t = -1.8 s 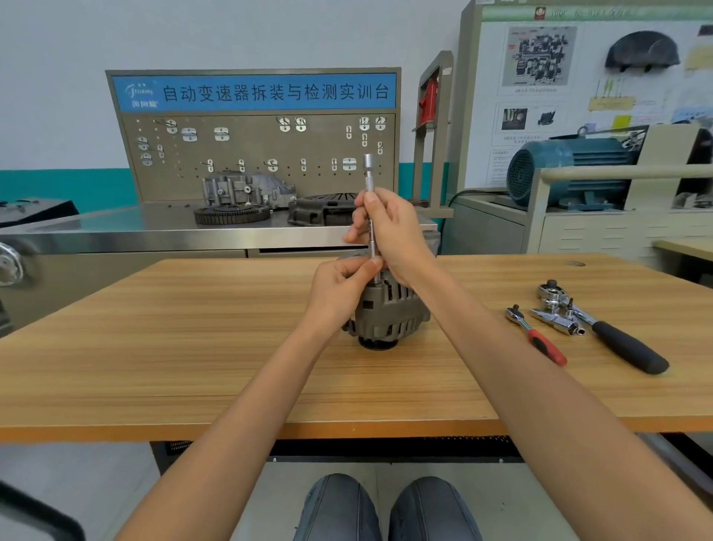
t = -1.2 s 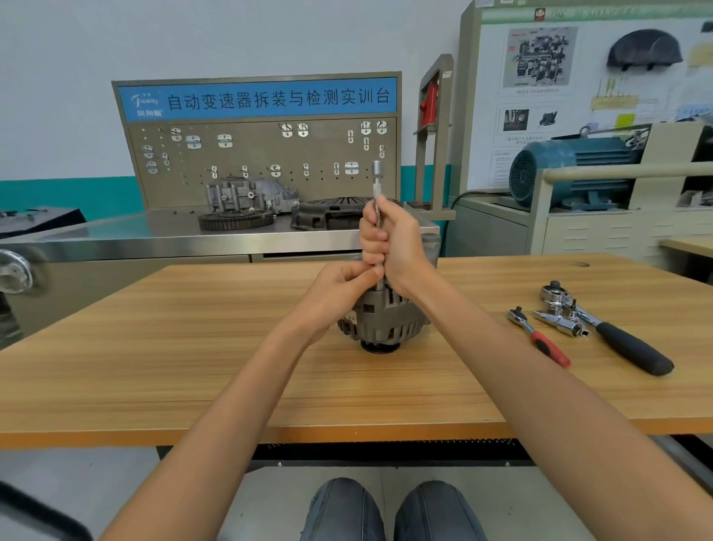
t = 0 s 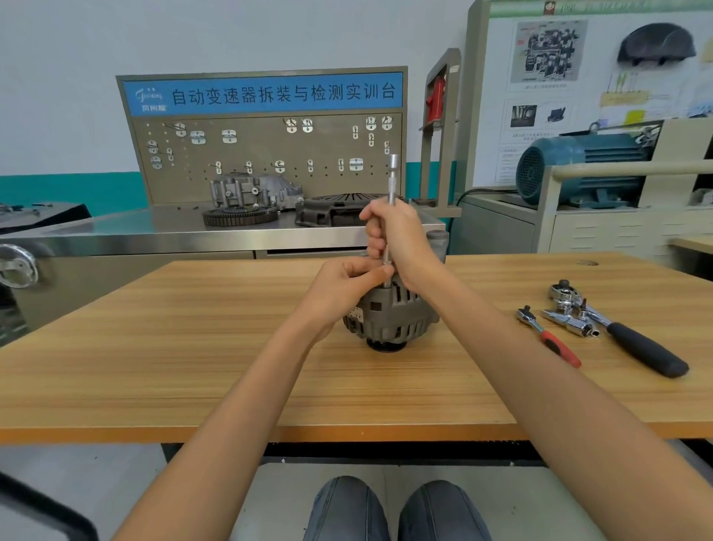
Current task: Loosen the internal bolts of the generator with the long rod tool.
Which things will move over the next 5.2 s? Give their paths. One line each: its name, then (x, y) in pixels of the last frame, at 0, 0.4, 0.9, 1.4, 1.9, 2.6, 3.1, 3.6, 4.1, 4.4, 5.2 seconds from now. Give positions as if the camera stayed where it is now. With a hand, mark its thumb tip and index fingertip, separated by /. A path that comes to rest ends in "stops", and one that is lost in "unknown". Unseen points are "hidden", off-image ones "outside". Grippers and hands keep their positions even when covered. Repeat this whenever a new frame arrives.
left hand: (388, 269)/(396, 275) (395, 267)/(390, 274) (388, 267)/(402, 264) (395, 264)/(398, 269) (388, 265)/(404, 260) (385, 262)/(404, 259) (387, 259)/(403, 259) (394, 262)/(395, 271) (390, 259)/(402, 254) (388, 256)/(398, 252) (392, 250)/(405, 258)
right hand: (368, 209)/(365, 216) (371, 231)/(385, 234) (386, 232)/(378, 239) (381, 245)/(376, 240) (384, 239)/(365, 242) (386, 245)/(371, 239) (384, 245)/(373, 243) (378, 233)/(382, 230) (386, 199)/(385, 188) (377, 183)/(369, 178) (378, 185)/(368, 192)

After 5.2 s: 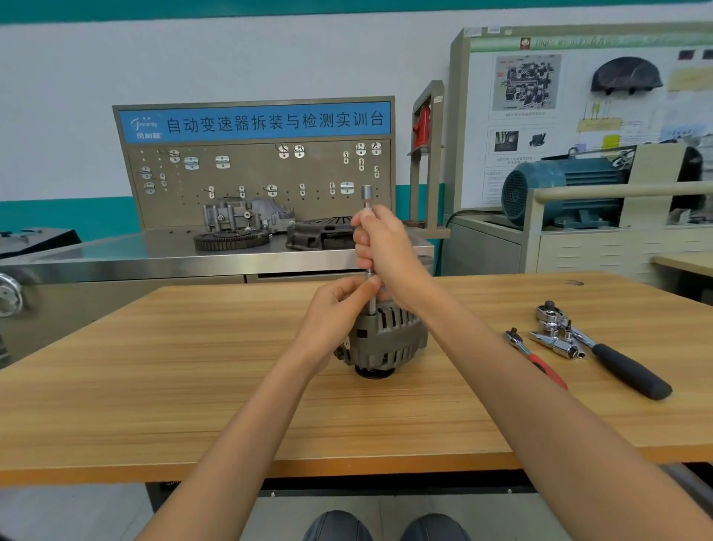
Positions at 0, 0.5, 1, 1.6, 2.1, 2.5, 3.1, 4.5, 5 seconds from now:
left hand: (376, 277)/(390, 285) (379, 285)/(378, 284) (376, 295)/(387, 285) (378, 287)/(382, 290) (379, 287)/(380, 284) (376, 284)/(387, 285) (379, 283)/(386, 293) (376, 287)/(380, 284) (375, 289)/(381, 284)
right hand: (362, 215)/(351, 223) (362, 202)/(355, 230) (364, 203)/(342, 230) (357, 233)/(349, 238) (360, 243)/(359, 235) (372, 247)/(355, 248) (365, 254)/(351, 241) (359, 259)/(362, 267) (365, 257)/(356, 252)

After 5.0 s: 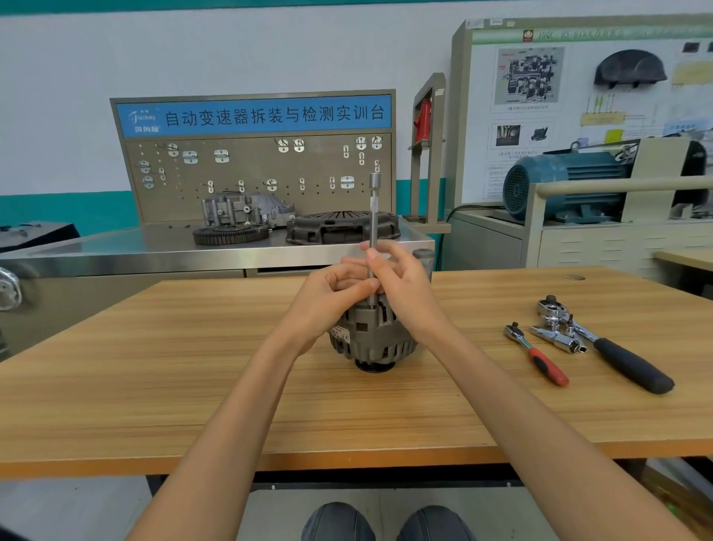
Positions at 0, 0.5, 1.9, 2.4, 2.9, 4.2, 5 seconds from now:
right hand: (366, 250)/(356, 244) (370, 251)/(358, 259) (371, 251)/(350, 257) (369, 250)/(362, 262) (365, 251)/(360, 253) (367, 254)/(355, 258) (372, 252)/(351, 248)

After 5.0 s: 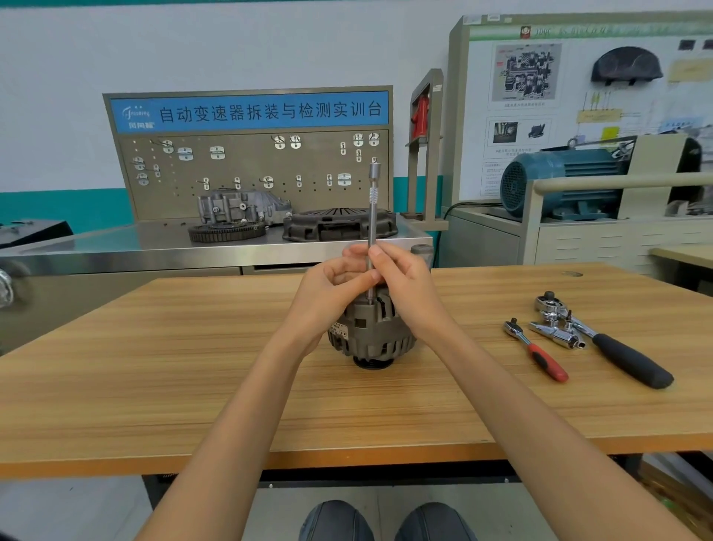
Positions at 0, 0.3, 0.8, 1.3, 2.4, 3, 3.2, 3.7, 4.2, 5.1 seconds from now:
right hand: (371, 247)/(350, 243) (364, 249)/(361, 253) (363, 249)/(357, 254) (362, 250)/(360, 256) (367, 249)/(360, 255) (371, 246)/(358, 254) (374, 245)/(354, 245) (374, 245)/(353, 247) (369, 247)/(351, 252) (365, 243)/(349, 241)

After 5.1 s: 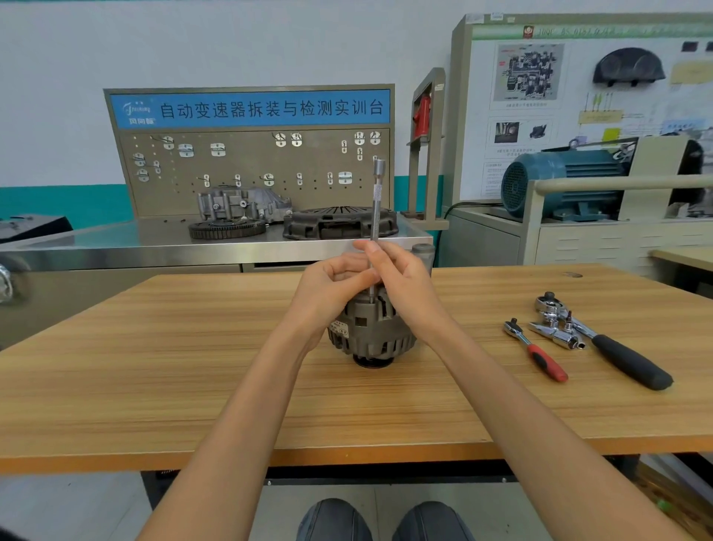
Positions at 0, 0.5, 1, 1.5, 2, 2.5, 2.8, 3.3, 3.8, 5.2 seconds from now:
right hand: (366, 241)/(350, 239) (373, 246)/(354, 251) (368, 245)/(361, 255) (363, 247)/(362, 252) (368, 243)/(352, 244) (371, 246)/(355, 250) (365, 245)/(360, 246) (371, 247)/(350, 245) (371, 249)/(353, 252) (362, 244)/(357, 246)

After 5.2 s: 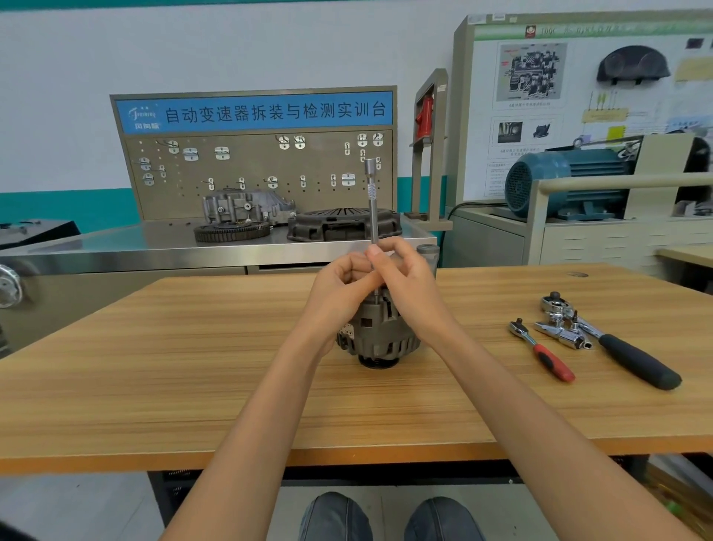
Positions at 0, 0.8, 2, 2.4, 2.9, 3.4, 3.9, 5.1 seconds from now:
right hand: (367, 245)/(362, 248) (372, 244)/(369, 258) (366, 244)/(361, 250) (375, 244)/(357, 253) (368, 235)/(361, 243) (376, 232)/(354, 247) (375, 246)/(359, 247) (367, 245)/(358, 244)

